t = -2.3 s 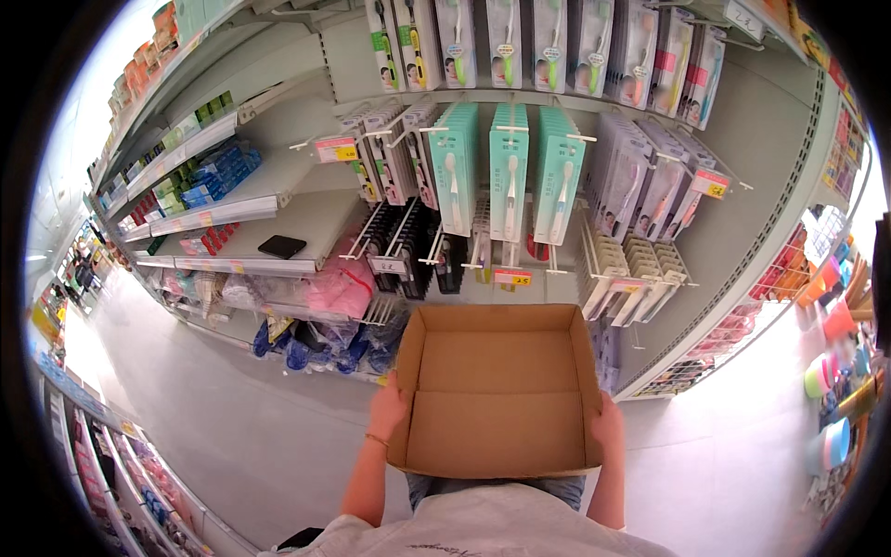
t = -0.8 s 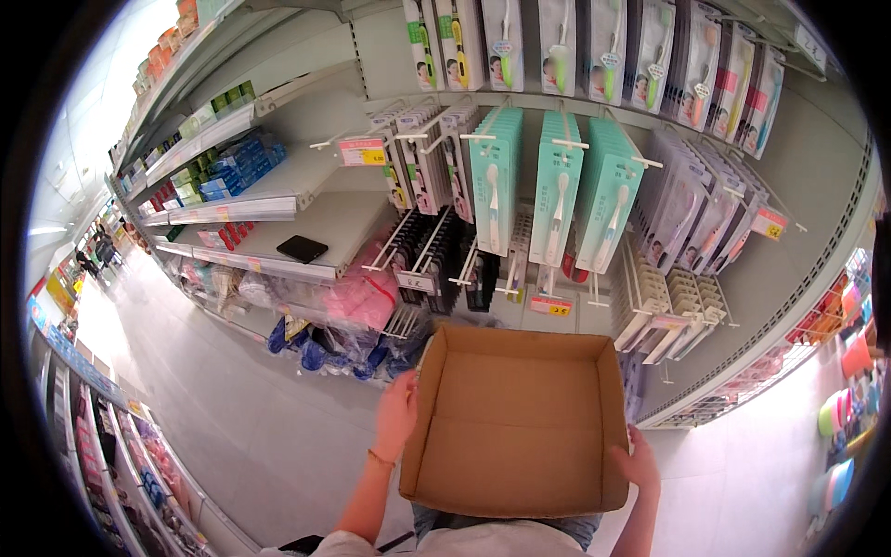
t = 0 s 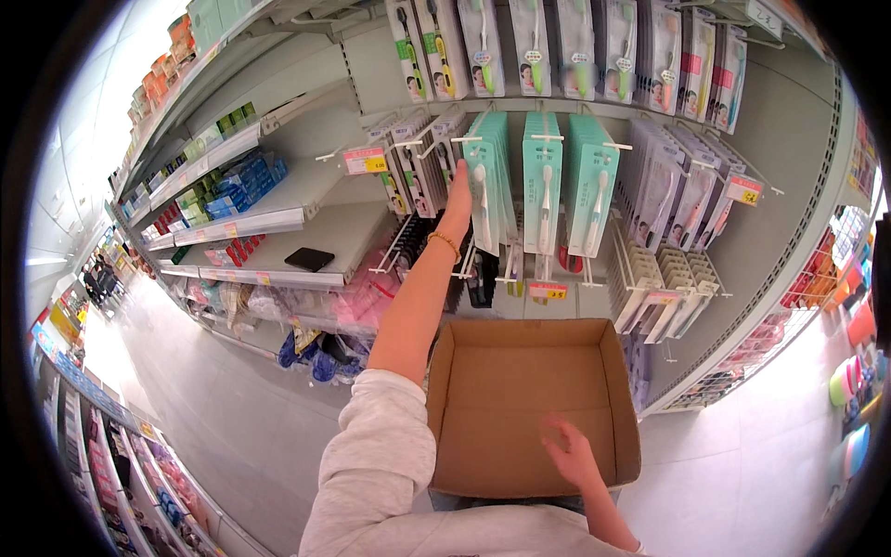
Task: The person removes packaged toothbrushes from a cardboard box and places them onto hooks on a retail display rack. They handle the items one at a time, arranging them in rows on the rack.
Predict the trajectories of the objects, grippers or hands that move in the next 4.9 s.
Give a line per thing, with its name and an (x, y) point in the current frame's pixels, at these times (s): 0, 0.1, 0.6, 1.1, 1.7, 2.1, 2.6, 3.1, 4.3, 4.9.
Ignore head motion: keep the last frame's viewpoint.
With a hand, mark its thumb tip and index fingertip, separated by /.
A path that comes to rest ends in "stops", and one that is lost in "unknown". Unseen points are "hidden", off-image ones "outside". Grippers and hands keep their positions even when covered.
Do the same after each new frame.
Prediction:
mint green toothbrush pack: (482, 198) (482, 198) (478, 197) (488, 200) (484, 209) (475, 232) (478, 226) (474, 221) (439, 254) (498, 393)
left hand: (456, 162)/(467, 164) (456, 159)/(472, 159) (455, 167)/(473, 165) (460, 178)/(485, 175) (481, 214)/(502, 213) (470, 223)/(494, 219) (462, 214)/(483, 213) (446, 212)/(477, 203) (423, 256)/(454, 239) (482, 392)/(483, 381)
right hand: (547, 442)/(552, 423) (551, 448)/(554, 431) (553, 452)/(553, 441) (549, 423)/(541, 408) (486, 252)/(520, 212) (472, 247)/(513, 215) (476, 239)/(513, 220) (479, 247)/(516, 221) (455, 288)/(510, 245) (499, 401)/(498, 396)

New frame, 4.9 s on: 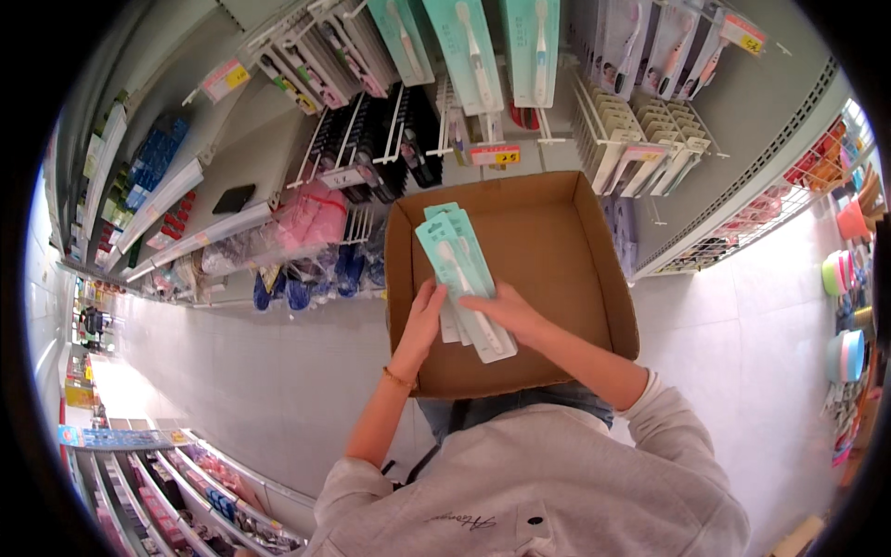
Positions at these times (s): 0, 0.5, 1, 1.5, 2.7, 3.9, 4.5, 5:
mint green toothbrush pack: (464, 285) (444, 272) (426, 269) stops
mint green toothbrush pack: hidden (499, 291) (496, 298) (494, 295) (468, 282) (445, 264) stops
mint green toothbrush pack: hidden hidden hidden hidden (508, 286) (505, 289) (502, 285) (485, 289)
left hand: (443, 290)/(444, 274) (433, 306)/(434, 273) (452, 295)/(445, 278) (451, 280)/(449, 256) (477, 295)/(470, 274) (466, 298)/(459, 277) (483, 303)/(483, 283) (483, 307)/(476, 284)
right hand: (463, 299)/(464, 289) (495, 290)/(494, 294) (493, 300)/(495, 302) (491, 298)/(494, 295) (504, 289)/(506, 285) stops

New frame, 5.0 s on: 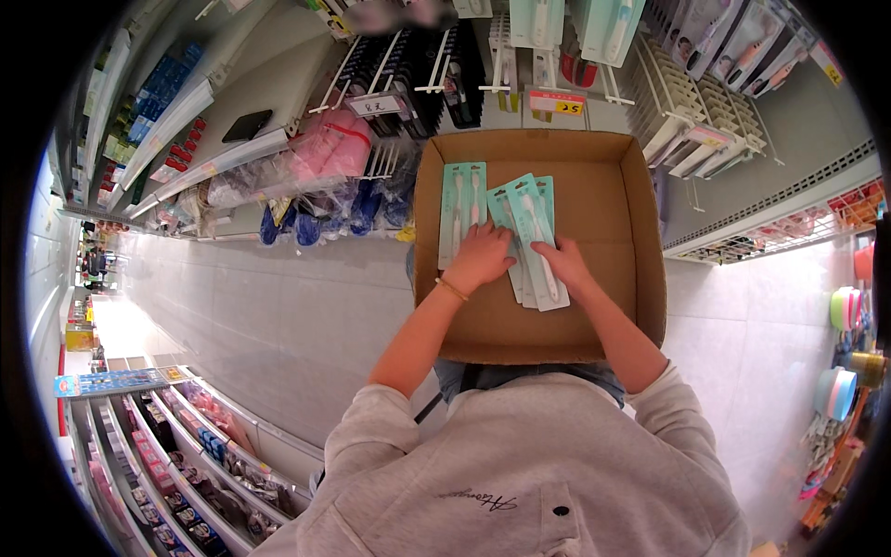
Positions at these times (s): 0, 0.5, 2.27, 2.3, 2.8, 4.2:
mint green toothbrush pack: (515, 244) (501, 233) (492, 212) stops
mint green toothbrush pack: hidden (532, 246) (518, 252) (518, 252) (522, 239) (508, 214)
left hand: (511, 263)/(506, 238) (517, 265)/(524, 240) (515, 260)/(515, 230) (515, 262)/(513, 231) (523, 277)/(530, 238) (511, 271)/(515, 224)
right hand: (535, 245)/(536, 242) (539, 243)/(546, 234) (540, 238)/(546, 227) (540, 238)/(547, 226) (549, 236)/(561, 223) (551, 250)/(559, 222)

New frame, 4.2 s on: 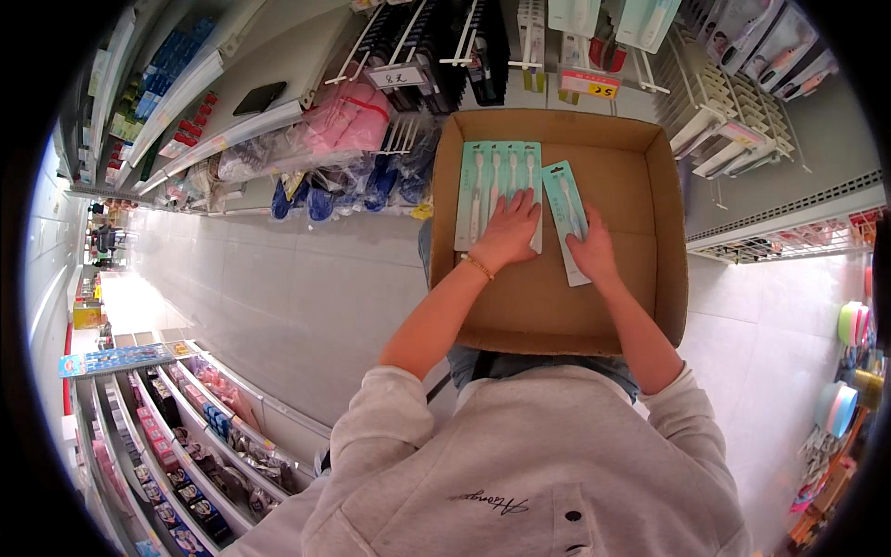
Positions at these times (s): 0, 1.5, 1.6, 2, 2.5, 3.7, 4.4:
mint green toothbrush pack: (569, 223) (546, 196) (543, 191) (549, 196) stops
mint green toothbrush pack: hidden outside outside outside outside outside (594, 11)
left hand: (530, 255)/(536, 207) (535, 248)/(544, 202) (532, 243)/(541, 202) outside outside outside (594, 0)/outside
right hand: (572, 236)/(582, 208) (549, 250)/(551, 221) (544, 247)/(547, 219) (560, 227)/(565, 200) (557, 231)/(560, 205) (562, 228)/(565, 207) (568, 218)/(576, 193)

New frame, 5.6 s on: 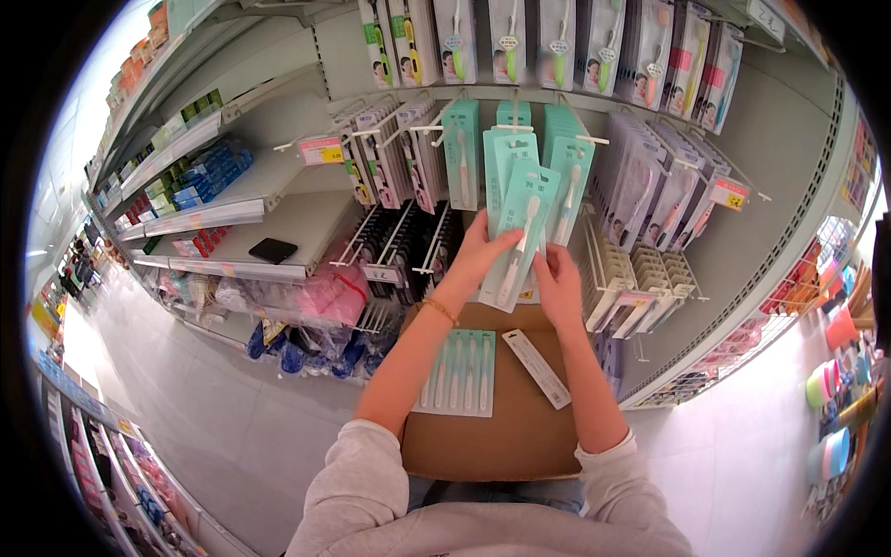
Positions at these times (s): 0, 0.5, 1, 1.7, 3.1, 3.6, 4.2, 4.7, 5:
mint green toothbrush pack: (536, 368) (536, 368) hidden hidden (524, 378) (512, 389) (498, 373) (497, 366) (497, 366)
mint green toothbrush pack: hidden hidden hidden hidden hidden hidden hidden (471, 387) (488, 376)
mint green toothbrush pack: (518, 234) (515, 237) (521, 244) (526, 248) (445, 422) (443, 427) (459, 372) (470, 387) (467, 391)
left hand: (517, 233)/(510, 210) (510, 228)/(516, 219) (516, 231)/(516, 225) (522, 248)/(516, 233) (435, 410)/(463, 410) (436, 410)/(461, 409) (456, 354)/(474, 359) (472, 377)/(485, 381) (469, 375)/(482, 377)
right hand: (536, 257)/(539, 245) (539, 267)/(543, 246) (508, 291)/(547, 251) (514, 289)/(540, 259) (543, 379)/(542, 365) (526, 394)/(523, 377) (493, 395)/(494, 372) (487, 400)/(493, 395) (509, 383)/(506, 381)

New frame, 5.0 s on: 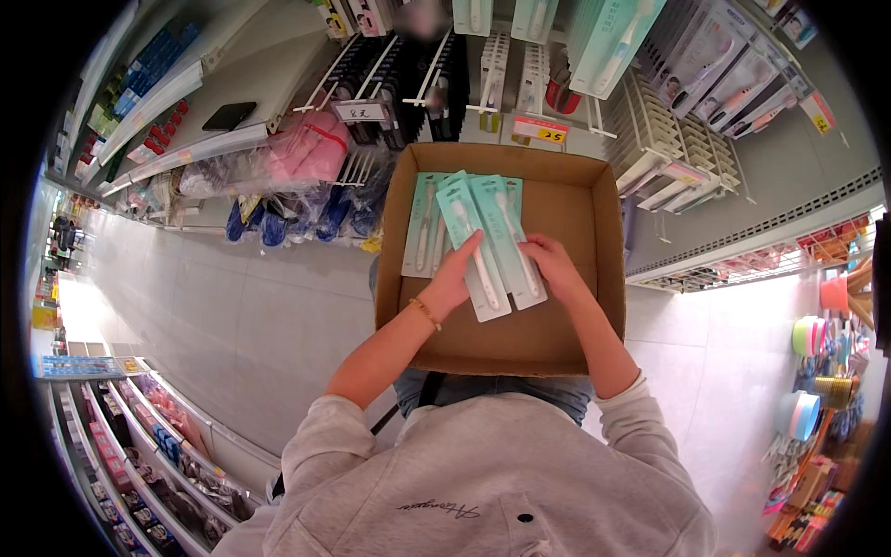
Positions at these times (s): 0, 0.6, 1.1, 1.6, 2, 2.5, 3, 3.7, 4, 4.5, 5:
mint green toothbrush pack: (511, 242) (537, 246) (527, 246) (526, 228) (546, 226) stops
mint green toothbrush pack: hidden hidden hidden hidden (523, 228) (555, 237) (546, 243) (548, 230) stops
mint green toothbrush pack: hidden hidden hidden hidden (507, 239) (502, 247) (506, 248) (515, 255) (544, 245) (571, 246) (556, 242)
mint green toothbrush pack: (475, 252) (485, 262) (486, 261) (489, 266) (486, 263) (483, 269) (488, 269) (495, 271) (493, 269) (504, 277) (512, 280)
left hand: (477, 232)/(492, 235) (491, 245)/(503, 251) (493, 246)/(502, 249) (498, 253)/(507, 252) (498, 253)/(503, 248) (496, 256)/(499, 253) (501, 260)/(503, 253) (504, 263)/(509, 259) (505, 259)/(508, 259) (498, 275)/(506, 270) (510, 280)/(519, 272)
right hand: (524, 245)/(520, 242) (543, 250)/(556, 229) (530, 263)/(538, 244) (517, 251)/(524, 235) (521, 245)/(522, 238) (557, 239)/(566, 226) (544, 245)/(549, 231) (520, 247)/(525, 245) (548, 233)/(554, 232) (570, 247)/(581, 228) (545, 240)/(558, 229)

